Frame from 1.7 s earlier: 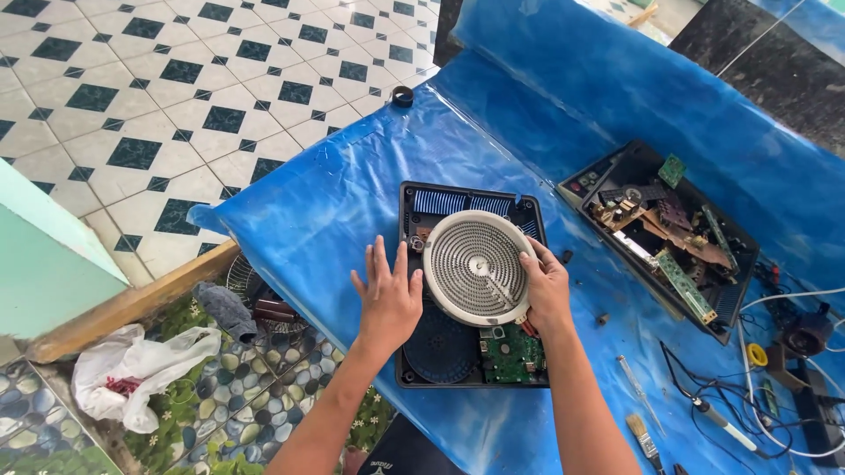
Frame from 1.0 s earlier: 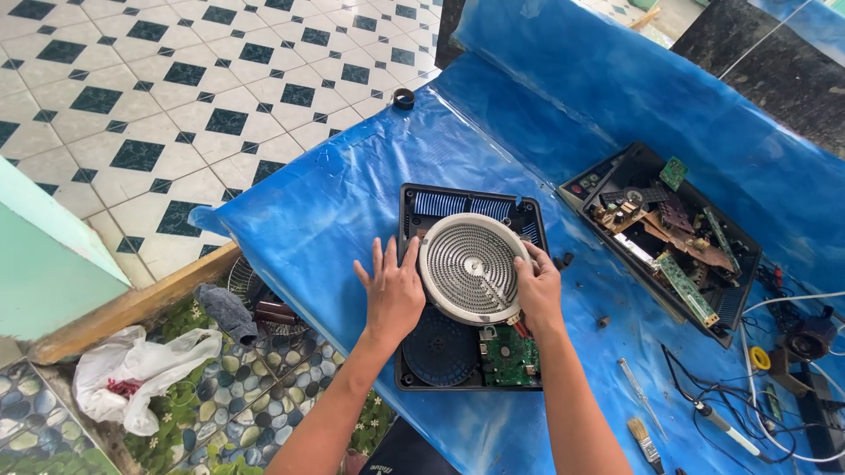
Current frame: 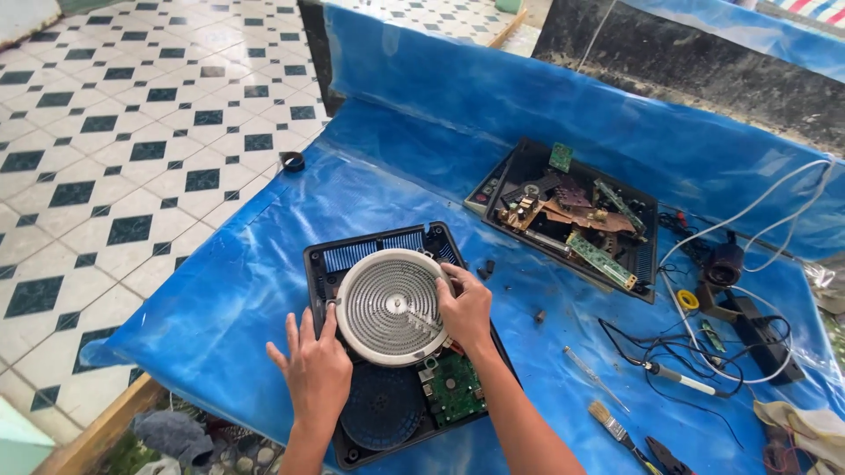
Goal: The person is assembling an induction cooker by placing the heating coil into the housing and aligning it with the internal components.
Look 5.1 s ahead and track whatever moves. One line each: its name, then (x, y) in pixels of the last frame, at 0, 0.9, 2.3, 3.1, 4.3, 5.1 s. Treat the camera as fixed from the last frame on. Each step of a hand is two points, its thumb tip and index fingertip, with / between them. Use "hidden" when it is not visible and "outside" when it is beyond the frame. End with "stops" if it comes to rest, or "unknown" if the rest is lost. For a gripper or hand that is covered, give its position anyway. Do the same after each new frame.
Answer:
small black rubber spacer: (539, 317) (539, 317) (539, 317) (539, 317) (541, 285) hidden
left hand: (335, 346)/(331, 308) (332, 347)/(331, 309) (330, 349)/(329, 314) (328, 347)/(332, 312) (280, 286)/(270, 272) (284, 284)/(273, 268)
right hand: (440, 284)/(443, 267) (439, 276)/(440, 259) (436, 275)/(437, 258) (444, 274)/(442, 258) (537, 295)/(539, 281) (334, 291)/(322, 287)

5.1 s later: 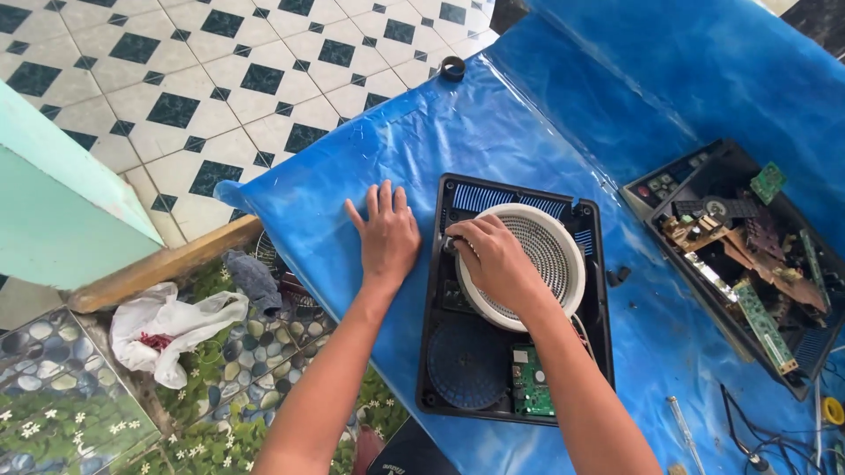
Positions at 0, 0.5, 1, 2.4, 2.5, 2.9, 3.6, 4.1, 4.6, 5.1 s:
small black rubber spacer: (623, 273) (623, 273) (623, 273) (623, 273) (623, 273) (623, 273) (609, 294) (595, 238) hidden hidden
left hand: (404, 211)/(399, 192) (405, 212)/(401, 192) (406, 211)/(401, 192) (404, 213)/(401, 192) (405, 214)/(402, 192) (404, 221)/(400, 197) (395, 225)/(396, 204) stops
right hand: (459, 244)/(447, 234) (450, 249)/(447, 248) (450, 246)/(452, 241) (449, 252)/(454, 241) (448, 250)/(455, 240) (446, 247)/(453, 242) (606, 307)/(612, 289) (605, 256)/(604, 237) (577, 244)/(568, 232) (574, 246)/(563, 230)

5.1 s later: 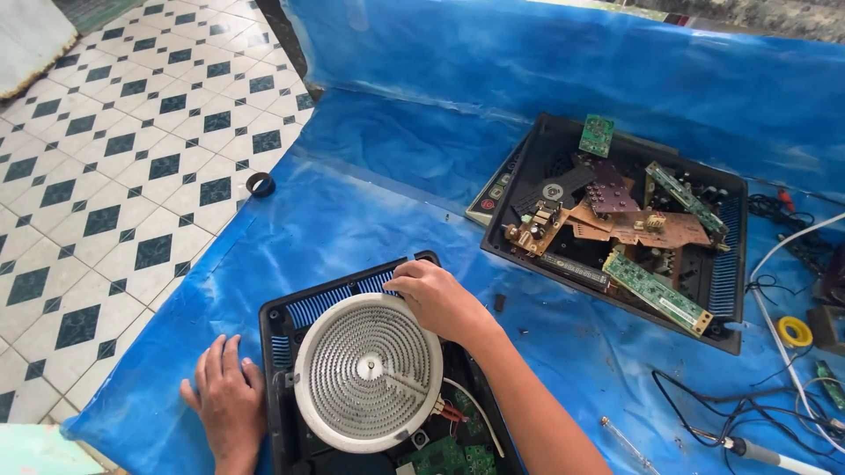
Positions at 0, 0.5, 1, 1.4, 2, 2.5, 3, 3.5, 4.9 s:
left hand: (247, 363)/(234, 342) (248, 363)/(234, 341) (249, 363)/(236, 342) (247, 365)/(234, 344) (247, 365)/(237, 339) (249, 362)/(236, 337) (252, 358)/(240, 336) (252, 357)/(241, 334) (253, 353)/(237, 320)

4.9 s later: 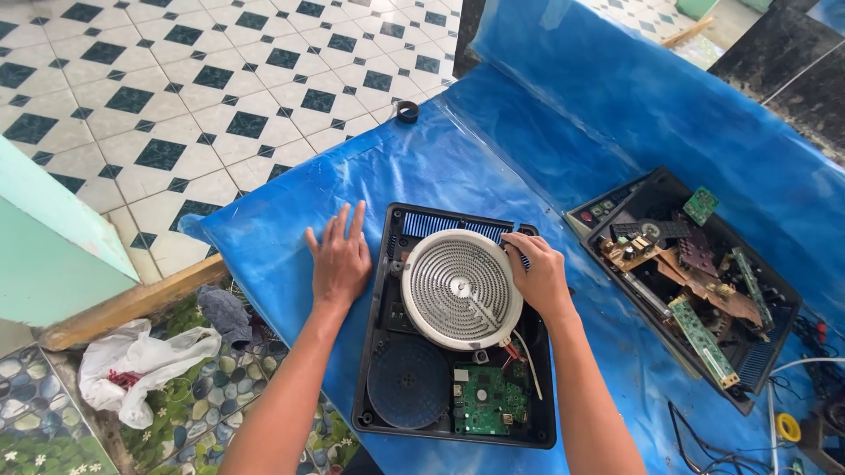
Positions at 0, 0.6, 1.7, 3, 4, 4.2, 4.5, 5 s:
left hand: (358, 238)/(362, 205) (384, 210)/(374, 195) (394, 212)/(390, 200) (395, 215)/(388, 196) (394, 214)/(388, 196) (391, 215)/(385, 197) (399, 217)/(393, 199) (391, 218)/(389, 204)
right hand: (511, 244)/(502, 236) (508, 246)/(501, 238) (487, 372)/(484, 349) (484, 362)/(481, 357) (476, 358)/(483, 361) (472, 357)/(481, 366) (582, 334)/(584, 333) (566, 297)/(569, 290)

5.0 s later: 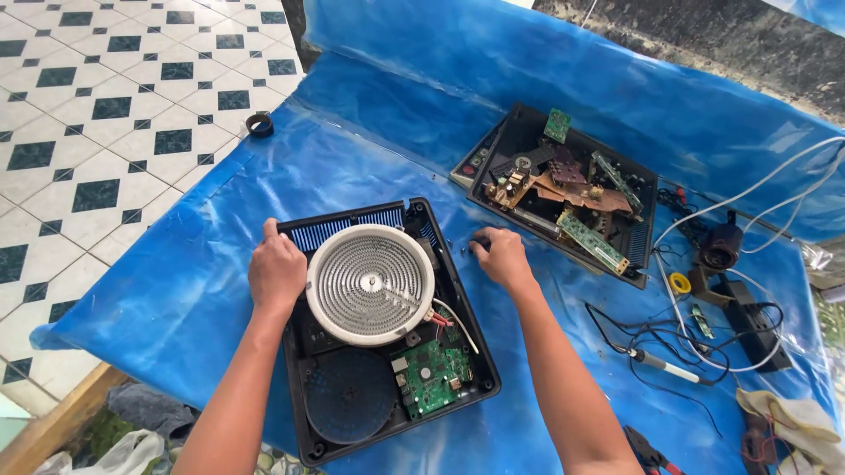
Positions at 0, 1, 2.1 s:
small black rubber spacer: (479, 241) (407, 222) (414, 216)
right hand: (474, 245)/(475, 238) (414, 220)/(401, 212) (419, 222)/(411, 208)

